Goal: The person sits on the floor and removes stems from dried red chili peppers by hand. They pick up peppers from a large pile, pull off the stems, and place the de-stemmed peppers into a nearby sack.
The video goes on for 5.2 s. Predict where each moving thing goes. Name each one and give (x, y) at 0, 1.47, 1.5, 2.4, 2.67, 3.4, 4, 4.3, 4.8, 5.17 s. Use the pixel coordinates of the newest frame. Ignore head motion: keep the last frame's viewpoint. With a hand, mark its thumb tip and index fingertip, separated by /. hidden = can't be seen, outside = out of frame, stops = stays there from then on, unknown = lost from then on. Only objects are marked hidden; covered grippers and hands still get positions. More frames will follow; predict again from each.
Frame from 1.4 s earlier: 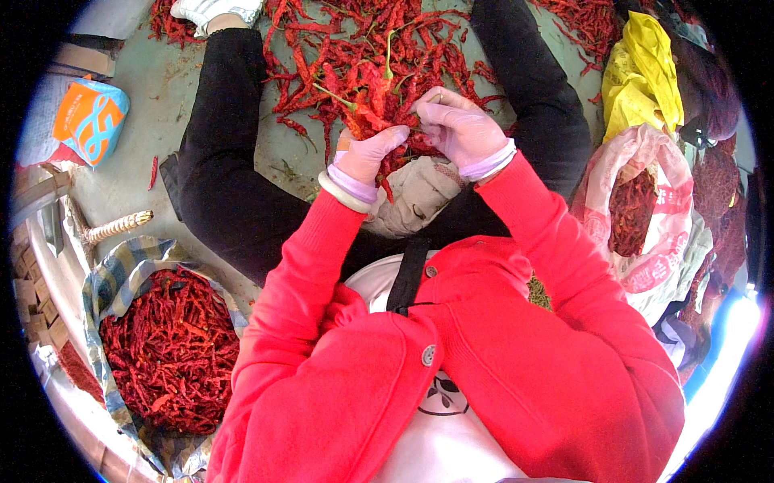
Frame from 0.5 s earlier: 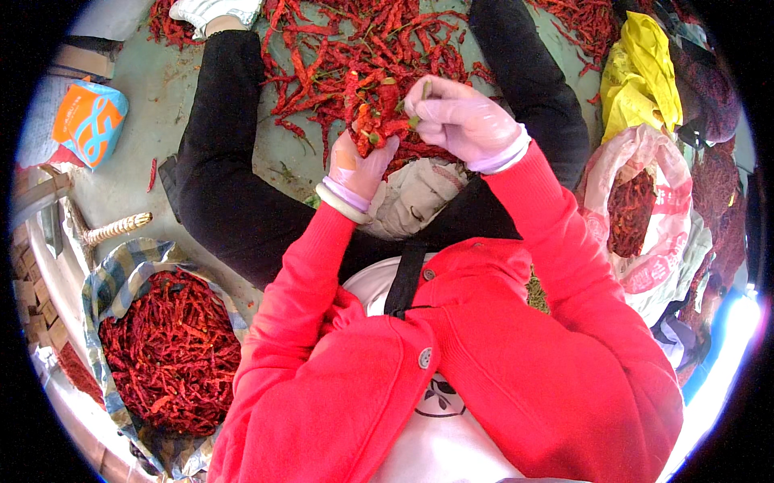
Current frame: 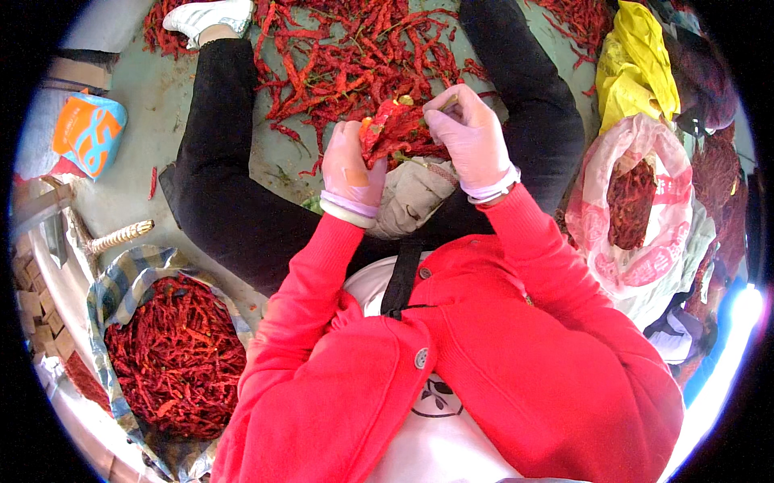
bunch of dried red chili peppers: (385, 129) (369, 132) (369, 131) (318, 146) (333, 154) (324, 144) (330, 147) stops
left hand: (380, 152)/(366, 124) (391, 153)/(385, 135) (390, 152)/(383, 134) (309, 138)/(331, 140) (322, 148)/(344, 145) (297, 130)/(325, 115) (315, 141)/(334, 113) (317, 138)/(349, 116) (312, 134)/(339, 115) (317, 136)/(342, 115)
right hand: (428, 115)/(431, 111) (393, 137)/(380, 134) (392, 134)/(382, 129) (535, 263)/(535, 255) (402, 163)/(394, 146) (389, 163)/(383, 147) (389, 160)/(382, 152) (392, 169)/(381, 150) (391, 175)/(393, 172) (377, 164)/(369, 158)

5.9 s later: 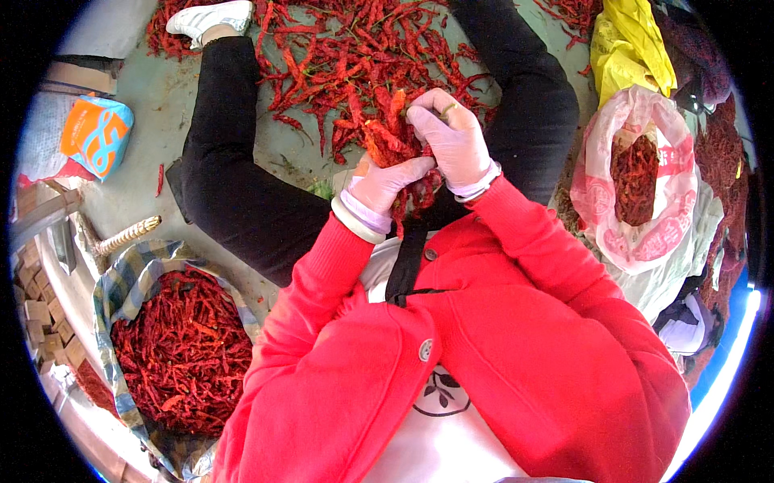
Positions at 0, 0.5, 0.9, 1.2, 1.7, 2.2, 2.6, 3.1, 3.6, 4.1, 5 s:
bunch of dried red chili peppers: (393, 145) (391, 135) (534, 185) (550, 210) (180, 233) hidden hidden hidden hidden hidden hidden
bunch of dried red chili peppers: hidden hidden hidden hidden hidden hidden hidden hidden (372, 81) (374, 83) (367, 59)
left hand: (426, 159)/(423, 134) (423, 177)/(423, 142) (525, 226)/(540, 196) (533, 245)/(547, 226) (225, 250)/(201, 203) (144, 366)/(136, 353) (327, 118)/(323, 111) (372, 92)/(337, 56) (348, 93)/(326, 79) (361, 95)/(339, 79) (346, 53)/(361, 46)
right hand: (415, 114)/(413, 118) (435, 129)/(434, 135) (563, 202)/(552, 198) (579, 276)/(575, 279) (614, 181)/(605, 179) (497, 154)/(483, 159) (440, 96)/(441, 92) (409, 80)/(424, 62) (415, 89)/(420, 73) (390, 93)/(405, 65) (375, 91)/(372, 87)

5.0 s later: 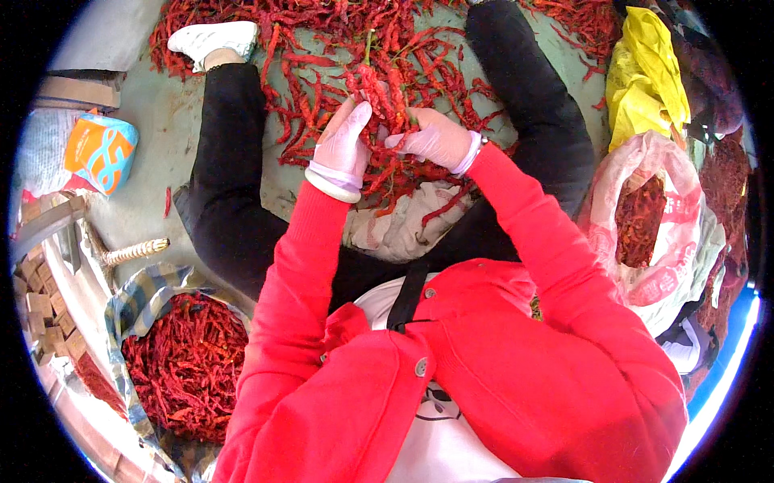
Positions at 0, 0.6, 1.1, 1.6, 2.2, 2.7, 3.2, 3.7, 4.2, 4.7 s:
bunch of dried red chili peppers: (381, 103) (370, 112) (374, 127) (382, 129) (392, 140) (397, 138) (389, 142) (397, 166) (417, 199) (410, 193)
left hand: (359, 98)/(375, 86) (379, 121)/(395, 106) (396, 139)/(405, 130) (407, 144)/(405, 140) (416, 158)/(418, 141) (419, 148)/(427, 149) (409, 157)/(419, 166) (414, 179)/(421, 177) (411, 214)/(422, 190) (413, 203)/(416, 190)
right hand: (388, 141)/(385, 132) (393, 153)/(390, 122) (409, 111)/(400, 118) (416, 114)/(407, 109) (434, 122)/(428, 114) (435, 123)/(429, 127) (459, 114)/(452, 124) (424, 128)/(426, 137) (454, 166)/(454, 172) (467, 156)/(456, 151)

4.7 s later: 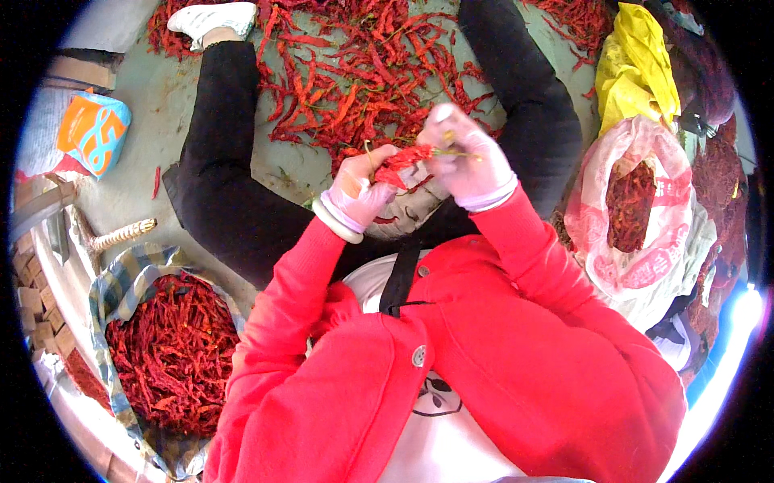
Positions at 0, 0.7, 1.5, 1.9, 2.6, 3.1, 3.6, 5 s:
bunch of dried red chili peppers: (400, 165) (411, 179) (447, 176) (441, 182) hidden hidden (360, 113) (318, 139)
left hand: (403, 175)/(406, 162) (415, 192)/(418, 175) (446, 198)/(443, 170) (435, 202)/(435, 171) (423, 189)/(415, 178) (423, 184)/(417, 175) (387, 127)/(402, 116) (314, 119)/(330, 112)
right hand: (457, 122)/(446, 117) (461, 156)/(455, 181) (484, 130)/(485, 153) (509, 126)/(514, 157) (416, 183)/(426, 178) (415, 174)/(433, 175) (500, 141)/(493, 164) (420, 129)/(416, 137)

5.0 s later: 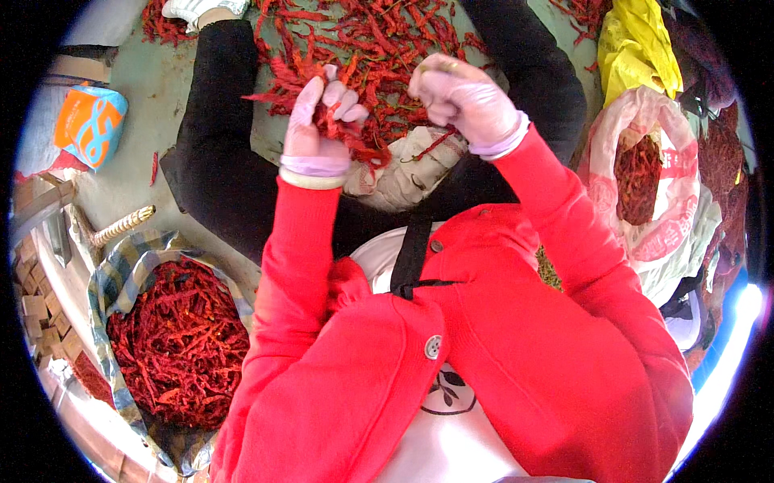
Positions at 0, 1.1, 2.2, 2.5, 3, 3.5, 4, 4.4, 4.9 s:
bunch of dried red chili peppers: (318, 103) (347, 138) (401, 124) (401, 114) (382, 128) (424, 129) (303, 130) hidden hidden
left hand: (313, 82)/(330, 75) (374, 145)/(381, 124) (425, 142)/(424, 145) (430, 130)/(431, 135) (412, 135)/(414, 144) (449, 147)/(447, 145) (342, 140)/(343, 139) (152, 351)/(130, 343) (333, 132)/(344, 67)
right hand: (424, 87)/(421, 96) (398, 119)/(393, 125) (439, 108)/(441, 105) (453, 109)/(448, 110) (432, 149)/(437, 148) (467, 158)/(475, 164) (536, 222)/(548, 220) (394, 60)/(411, 52) (388, 84)/(382, 64)

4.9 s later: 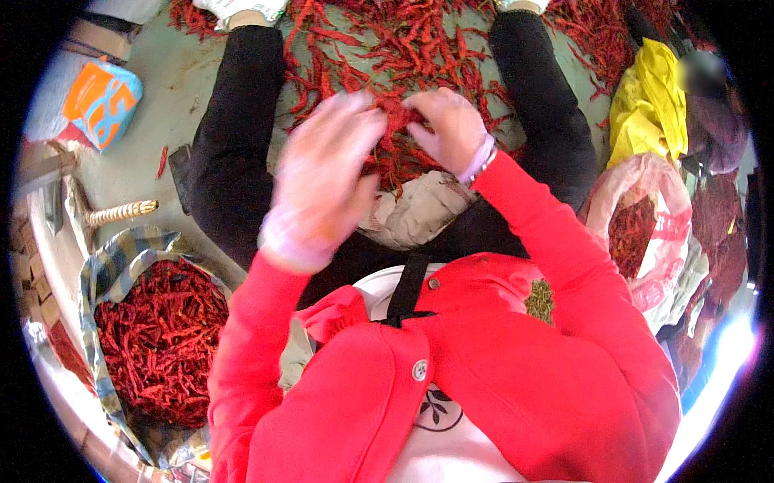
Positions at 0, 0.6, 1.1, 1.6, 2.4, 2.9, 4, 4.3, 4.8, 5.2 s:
dried red chili pepper: hidden hidden (447, 182) (429, 193) (400, 212) (416, 216) (375, 160) (402, 120) hidden hidden
small bunch of dried red chili peppers: hidden hidden hidden hidden hidden hidden (427, 58) (432, 96) (405, 127) (393, 168)
left hand: (358, 174)/(381, 114) (422, 165)/(423, 163) (429, 167)/(431, 170) (392, 154)/(399, 165) (415, 185)/(415, 180) (432, 176)/(434, 177) (388, 144)/(393, 140) (434, 122)/(405, 90) (417, 133)/(400, 113) (401, 158)/(410, 141)
right hand: (413, 127)/(410, 106) (445, 157)/(440, 148) (442, 138)/(438, 146) (432, 165)/(426, 152) (423, 180)/(425, 177) (546, 295)/(549, 293) (435, 74)/(438, 51) (424, 118)/(423, 88) (420, 142)/(426, 102) (431, 144)/(423, 125)

